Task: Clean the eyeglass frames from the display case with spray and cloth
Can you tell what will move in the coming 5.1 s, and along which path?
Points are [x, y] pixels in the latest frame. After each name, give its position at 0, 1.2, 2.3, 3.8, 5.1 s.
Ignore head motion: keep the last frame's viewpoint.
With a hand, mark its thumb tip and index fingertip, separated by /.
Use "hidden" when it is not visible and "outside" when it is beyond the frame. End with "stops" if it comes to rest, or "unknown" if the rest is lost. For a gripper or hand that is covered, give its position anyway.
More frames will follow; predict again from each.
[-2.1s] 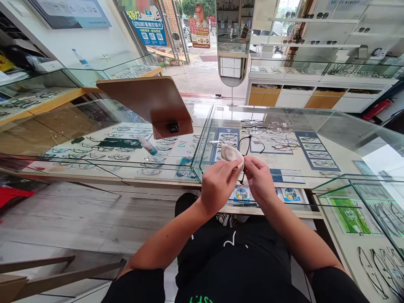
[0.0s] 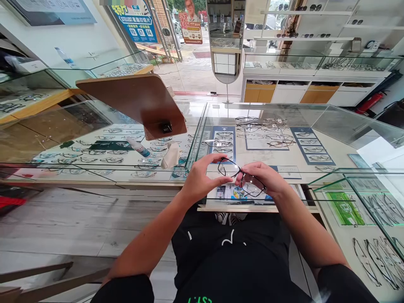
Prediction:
black-framed eyeglasses: [241, 174] [229, 76] [232, 42] [236, 41] [236, 42]
left hand: [235, 180]/[227, 158] [222, 83]/[209, 73] [228, 50]/[204, 32] [225, 50]/[212, 36] [228, 54]/[214, 31]
right hand: [241, 167]/[237, 180] [255, 88]/[250, 86] [248, 56]/[253, 43] [252, 49]/[261, 36] [257, 53]/[260, 33]

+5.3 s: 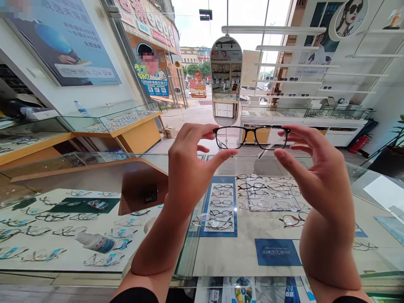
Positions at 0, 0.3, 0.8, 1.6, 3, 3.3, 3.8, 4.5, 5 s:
left hand: [238, 150]/[222, 128] [239, 151]/[222, 129] [243, 153]/[224, 129] [238, 148]/[223, 128] [239, 145]/[219, 122] [240, 146]/[219, 122] [237, 145]/[218, 123] [238, 146]/[216, 123] [235, 144]/[214, 121]
right hand: [276, 151]/[280, 126] [276, 151]/[278, 127] [275, 151]/[276, 126] [273, 149]/[276, 126] [281, 145]/[285, 121] [301, 133]/[289, 128] [296, 136]/[283, 136] [275, 144]/[270, 138] [292, 140]/[281, 134]

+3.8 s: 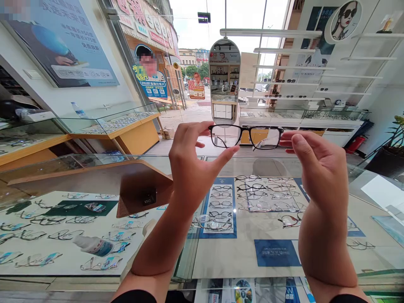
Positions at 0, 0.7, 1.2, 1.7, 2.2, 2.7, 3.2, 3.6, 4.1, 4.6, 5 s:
black-framed eyeglasses: [246, 136] [243, 137] [244, 135] [246, 153] outside outside outside outside outside outside outside
left hand: [236, 147]/[217, 125] [236, 148]/[215, 126] [233, 145]/[212, 123] [234, 161]/[205, 135] [253, 289]/[220, 255] outside outside outside outside outside outside
right hand: [293, 137]/[280, 138] [272, 145]/[268, 140] [288, 141]/[278, 136] [293, 151]/[277, 148] [321, 264]/[301, 245] outside outside outside outside outside outside

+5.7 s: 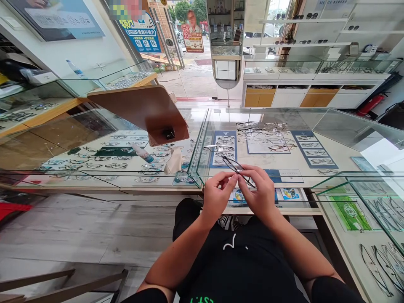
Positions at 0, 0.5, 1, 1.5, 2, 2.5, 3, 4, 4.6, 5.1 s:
black-framed eyeglasses: [236, 167] [248, 158] [263, 146] [252, 147] stops
thin metal-framed eyeglasses: hidden hidden hidden hidden hidden [256, 131] [249, 117] [241, 116] [244, 118] [246, 115]
left hand: [237, 176]/[238, 177] [245, 163]/[244, 163] [251, 146]/[250, 147] [250, 146]/[249, 147] [250, 142]/[249, 141] [248, 139]/[248, 140] [248, 117]/[245, 120] [238, 120]/[237, 122] [234, 118]/[233, 121] [233, 117]/[232, 120]
right hand: [240, 177]/[237, 176] [252, 175]/[250, 172] [283, 152]/[293, 164] [281, 153]/[290, 164] [283, 153]/[293, 163] [284, 153]/[293, 164] [278, 139]/[284, 153] [241, 120]/[243, 129] [255, 117]/[256, 119] [255, 117]/[263, 112]

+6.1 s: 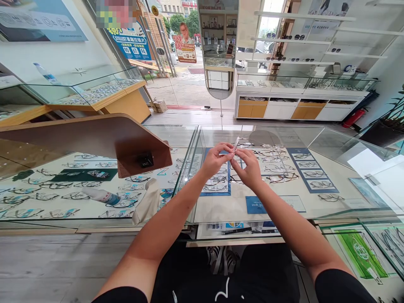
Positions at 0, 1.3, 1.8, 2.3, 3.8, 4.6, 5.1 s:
small spray bottle: [104, 196] [99, 198] [107, 195] [131, 198] [221, 183] [152, 194] [118, 199]
thin metal-framed eyeglasses: [236, 149] [248, 157] [249, 162] [248, 160] [234, 183] [246, 169] [242, 174]
left hand: [235, 155]/[232, 156] [129, 189]/[74, 194] [121, 189]/[111, 187] [144, 180]/[151, 192] [226, 166]/[222, 180] [176, 176]/[173, 175] unknown
right hand: [231, 159]/[230, 153] [250, 159]/[245, 155] [251, 164]/[246, 161] [251, 166]/[246, 164] [240, 180]/[235, 184] [251, 169]/[246, 173] [250, 171]/[245, 175]

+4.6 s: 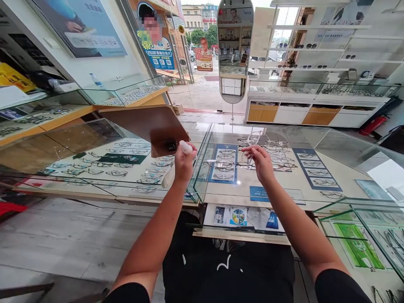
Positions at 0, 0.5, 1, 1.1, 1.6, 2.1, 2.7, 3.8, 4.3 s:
beige cleaning cloth: [169, 178] [169, 178] [169, 178] [169, 178] [174, 170] [170, 167] [202, 176] [234, 163] [232, 170]
small spray bottle: [186, 150] [160, 158] [143, 164] stops
thin metal-framed eyeglasses: [248, 150] [245, 153] [247, 153] [247, 153] [246, 154] [247, 153] [247, 154] [242, 154] [238, 156]
right hand: [252, 150]/[248, 153] [251, 151]/[247, 155] [251, 151]/[247, 154] [251, 151]/[247, 154] [251, 152]/[247, 156] [250, 152]/[246, 155] [250, 152]/[246, 154] [246, 156]/[243, 161] [248, 154]/[243, 157]

